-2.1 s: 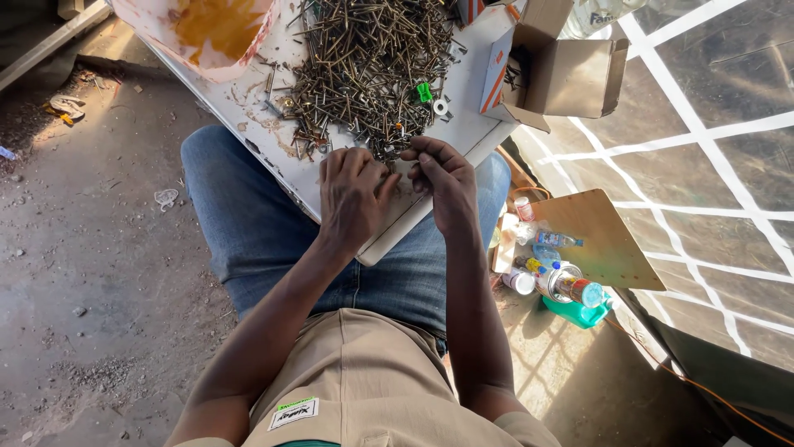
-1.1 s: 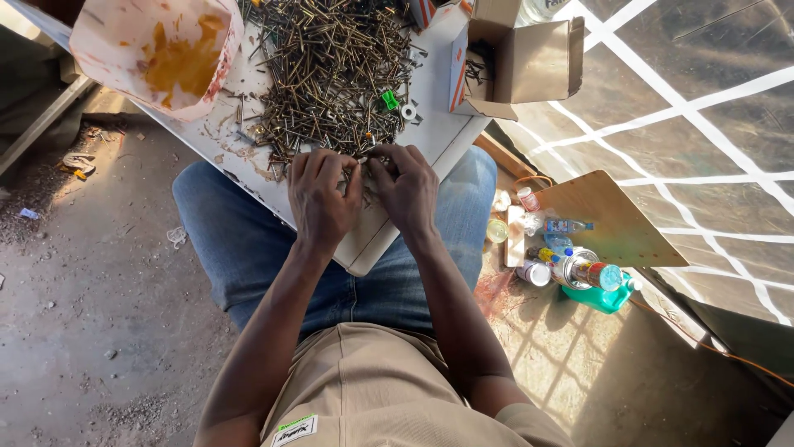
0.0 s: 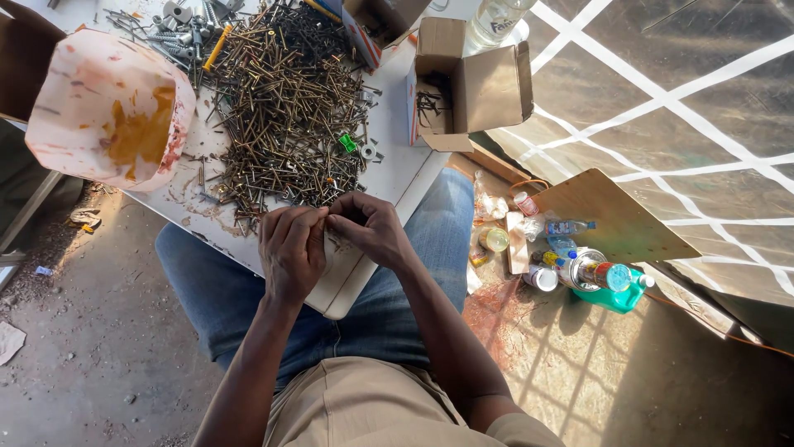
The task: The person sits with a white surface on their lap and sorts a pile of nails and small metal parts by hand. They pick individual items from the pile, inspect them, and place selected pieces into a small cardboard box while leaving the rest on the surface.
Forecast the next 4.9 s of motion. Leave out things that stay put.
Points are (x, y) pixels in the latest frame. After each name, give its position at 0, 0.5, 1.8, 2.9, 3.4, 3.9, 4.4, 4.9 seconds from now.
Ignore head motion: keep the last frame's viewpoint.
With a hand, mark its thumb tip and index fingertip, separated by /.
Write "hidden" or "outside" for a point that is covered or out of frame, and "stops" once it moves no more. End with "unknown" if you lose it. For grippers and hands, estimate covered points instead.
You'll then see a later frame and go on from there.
small dark nail: (329, 215) (386, 213) hidden hidden hidden hidden hidden hidden
small metal piece: hidden hidden hidden hidden hidden hidden (310, 198) (377, 188)
left hand: (320, 214)/(327, 208) (312, 215)/(311, 216) (280, 220)/(278, 219) (191, 230)/(222, 255) (193, 229)/(222, 254) (195, 227)/(225, 251) (194, 226)/(223, 251) (215, 224)/(242, 249)
right hand: (326, 218)/(325, 216) (385, 195)/(374, 204) (320, 202)/(316, 196) (298, 210)/(302, 202) (296, 205)/(302, 195) (308, 206)/(307, 199) (311, 207)/(310, 201) (380, 186)/(382, 185)

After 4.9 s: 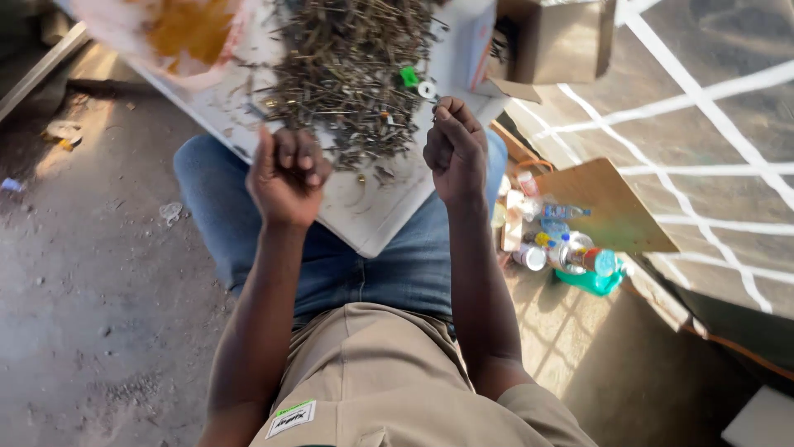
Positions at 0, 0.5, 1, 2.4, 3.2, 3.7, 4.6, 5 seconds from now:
small metal piece: (435, 114) (503, 228) hidden hidden hidden hidden hidden hidden
small bunch of nails: hidden hidden hidden hidden hidden hidden (348, 140) (359, 154)
left hand: (259, 132)/(285, 164) (275, 166)/(274, 186) (321, 155)/(313, 172) (269, 124)/(293, 157) stops
right hand: (439, 112)/(440, 112) (501, 228)/(508, 243) (555, 282)/(554, 270) (441, 153)/(403, 148) (347, 137)/(355, 135) (343, 152)/(356, 154) (346, 145)/(360, 145) (350, 158)/(344, 150)

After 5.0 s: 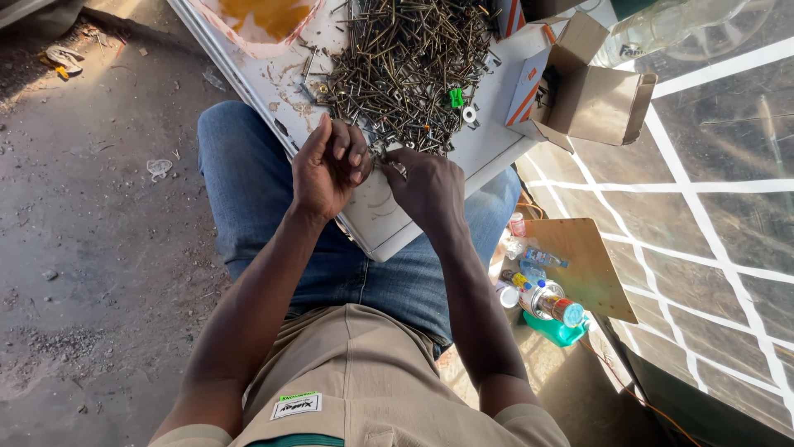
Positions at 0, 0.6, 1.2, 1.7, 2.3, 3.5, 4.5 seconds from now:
small bunch of nails: (397, 168) (423, 152) (442, 167) (456, 179) (448, 168) (472, 161) hidden
left hand: (323, 116)/(338, 153) (322, 117)/(336, 153) (315, 114)/(331, 151) (386, 159)/(376, 152) (396, 160)/(393, 162) (288, 134)/(292, 132) (370, 129)/(379, 137)
right hand: (388, 169)/(384, 160) (425, 147)/(422, 151) (376, 155)/(378, 148) (475, 147)/(448, 167) (431, 159)/(434, 172) (484, 160)/(472, 156) (430, 171)/(431, 162)

